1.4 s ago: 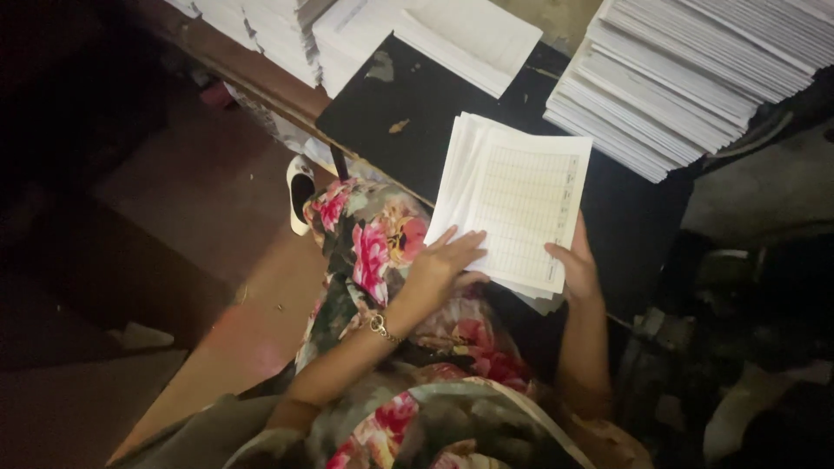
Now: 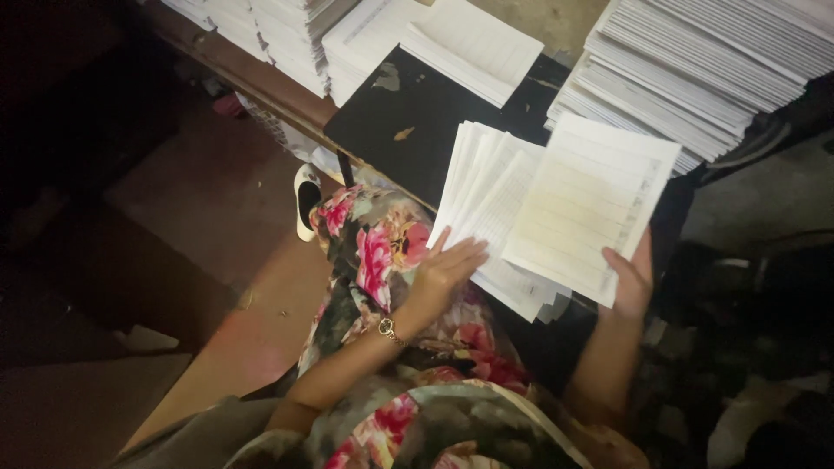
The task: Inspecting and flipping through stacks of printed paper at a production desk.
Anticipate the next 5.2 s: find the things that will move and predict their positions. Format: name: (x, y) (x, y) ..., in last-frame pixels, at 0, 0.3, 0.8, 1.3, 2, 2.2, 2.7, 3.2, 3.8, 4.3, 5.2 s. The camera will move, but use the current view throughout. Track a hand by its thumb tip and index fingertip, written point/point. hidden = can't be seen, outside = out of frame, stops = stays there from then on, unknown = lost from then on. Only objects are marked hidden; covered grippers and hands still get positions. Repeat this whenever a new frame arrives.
sheaf of printed table forms: (589, 208) (654, 213) (609, 207) (523, 217) (526, 218) (526, 217) stops
left hand: (475, 265)/(489, 256) (480, 267)/(476, 266) (501, 296)/(486, 240) (492, 289)/(486, 260) (484, 263)/(486, 261) (485, 267)/(484, 265) (486, 266)/(479, 248) (492, 268)/(481, 250) (520, 301)/(523, 271) (518, 296)/(519, 271) (506, 268)/(496, 253)
right hand: (605, 251)/(630, 210) (657, 266)/(689, 221) (620, 246)/(660, 212) (556, 239)/(571, 208) (562, 245)/(576, 212) (580, 231)/(573, 200) (591, 234)/(570, 203) (555, 250)/(577, 215) (555, 245)/(569, 213) (547, 248)/(566, 213) (547, 248)/(573, 211)

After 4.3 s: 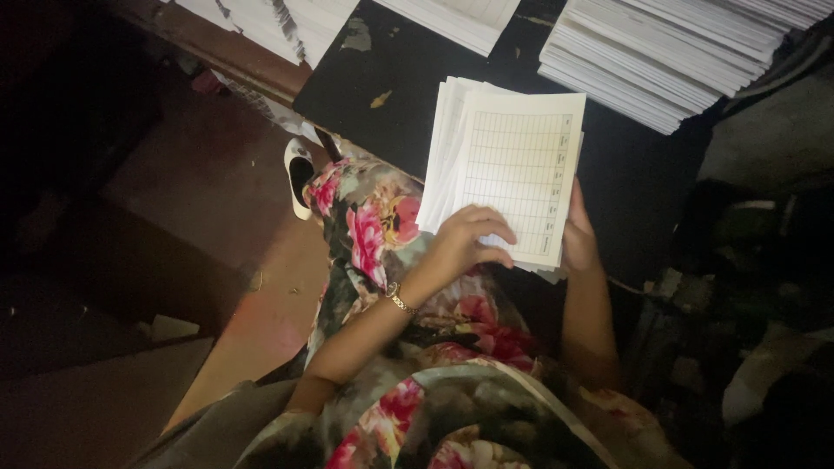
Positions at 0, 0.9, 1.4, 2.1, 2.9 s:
sheaf of printed table forms: (519, 177) (519, 175) (518, 175) (629, 158) (521, 179)
left hand: (514, 269)/(513, 243) (499, 241)/(488, 226) (497, 251)/(500, 203) (506, 287)/(474, 184) (477, 237)/(483, 225)
right hand: (545, 212)/(565, 171) (545, 213)/(572, 168) (553, 208)/(573, 164) (645, 229)/(672, 172) (580, 197)/(553, 160)

